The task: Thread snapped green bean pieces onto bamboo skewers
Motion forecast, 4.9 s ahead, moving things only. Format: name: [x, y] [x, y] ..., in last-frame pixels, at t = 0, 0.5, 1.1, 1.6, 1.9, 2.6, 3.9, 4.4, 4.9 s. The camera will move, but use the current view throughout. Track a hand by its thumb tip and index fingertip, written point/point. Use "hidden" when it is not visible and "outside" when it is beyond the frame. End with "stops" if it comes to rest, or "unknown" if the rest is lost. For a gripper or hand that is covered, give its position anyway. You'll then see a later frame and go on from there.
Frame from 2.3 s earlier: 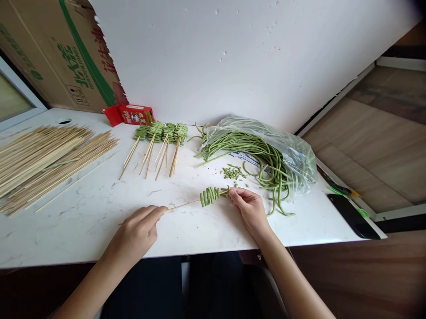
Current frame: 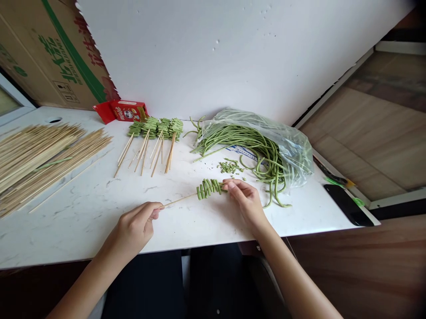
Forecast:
short green bean piece: hidden hidden [229, 178] [227, 179] [227, 179] [228, 181] [222, 189] stops
right hand: [229, 183]/[225, 185] [223, 191]/[220, 190] [232, 180]/[227, 183] [230, 182]/[227, 185] [229, 182]/[228, 185] [229, 185]/[228, 188] [222, 191]/[222, 193] [224, 189]/[223, 187] [229, 186]/[229, 182]

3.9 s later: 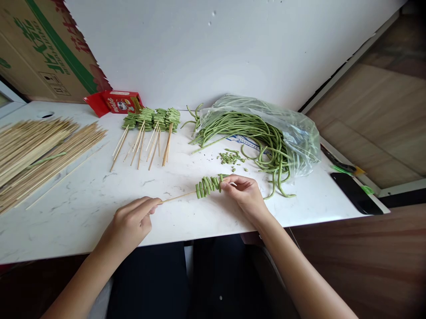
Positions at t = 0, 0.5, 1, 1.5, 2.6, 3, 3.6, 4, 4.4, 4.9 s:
short green bean piece: hidden hidden [228, 176] [230, 174] [226, 177] [228, 176] [225, 177] [222, 181] stops
right hand: [222, 183]/[222, 184] [223, 180]/[222, 178] [229, 176]/[229, 172] [231, 174]/[230, 171] [227, 177]/[231, 175] [233, 171]/[228, 174] [226, 178]/[224, 181] [225, 179]/[223, 183] stops

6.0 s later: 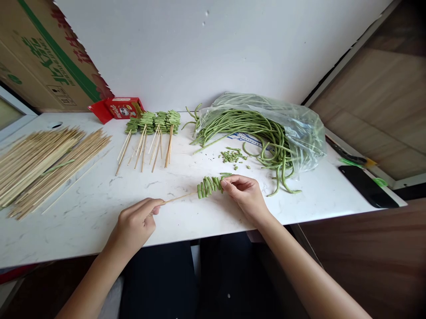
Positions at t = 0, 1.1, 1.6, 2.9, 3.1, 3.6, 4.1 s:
bamboo skewer with green bean pieces: [198, 191] [195, 182] [197, 184] [197, 187] [197, 187] [197, 189] [197, 191]
right hand: [222, 182]/[222, 185] [230, 176]/[227, 175] [231, 171]/[227, 171] [227, 176]/[227, 176] [226, 178]/[226, 177] [225, 181]/[226, 179] [224, 183]/[226, 182]

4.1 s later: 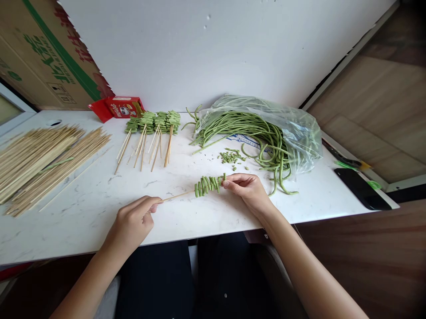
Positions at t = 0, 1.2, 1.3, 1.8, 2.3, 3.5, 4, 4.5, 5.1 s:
right hand: [223, 183]/[224, 182] [231, 175]/[228, 171] [229, 177]/[225, 175] [230, 171]/[226, 171] [227, 173]/[224, 175] [225, 176]/[225, 180] stops

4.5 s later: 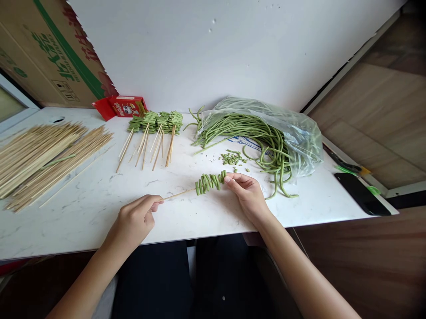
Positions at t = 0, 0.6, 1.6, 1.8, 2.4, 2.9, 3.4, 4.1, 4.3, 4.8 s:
bamboo skewer with green bean pieces: [197, 188] [198, 189] [123, 121] [129, 130] [130, 132] [131, 132] [135, 132] [132, 138] stops
left hand: [140, 209]/[161, 204] [142, 209]/[162, 204] [114, 138]/[115, 140] [125, 135]/[117, 132] [127, 141]/[127, 144] [125, 129]/[127, 129] [143, 127]/[142, 120] [136, 130]/[137, 116] [123, 124]/[127, 118] [157, 185]/[164, 182]

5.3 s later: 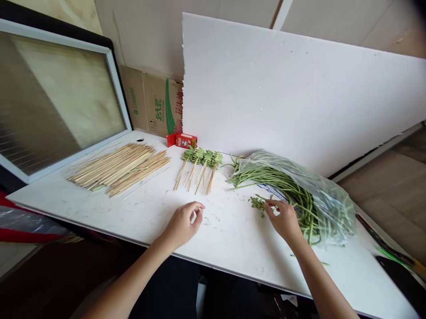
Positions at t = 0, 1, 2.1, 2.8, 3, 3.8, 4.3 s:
whole long green bean: hidden hidden [275, 186] [286, 171] [288, 168] [283, 116] [191, 226]
left hand: [201, 210]/[204, 209] [170, 195]/[170, 200] [172, 198]/[171, 201] [172, 198]/[171, 202] [172, 199]/[172, 202] [174, 195]/[174, 199] [179, 194]/[194, 194]
right hand: [265, 203]/[265, 202] [270, 183]/[263, 180] [260, 172]/[258, 172] [299, 133]/[291, 133] [310, 118]/[299, 118] outside [267, 143]/[263, 138]

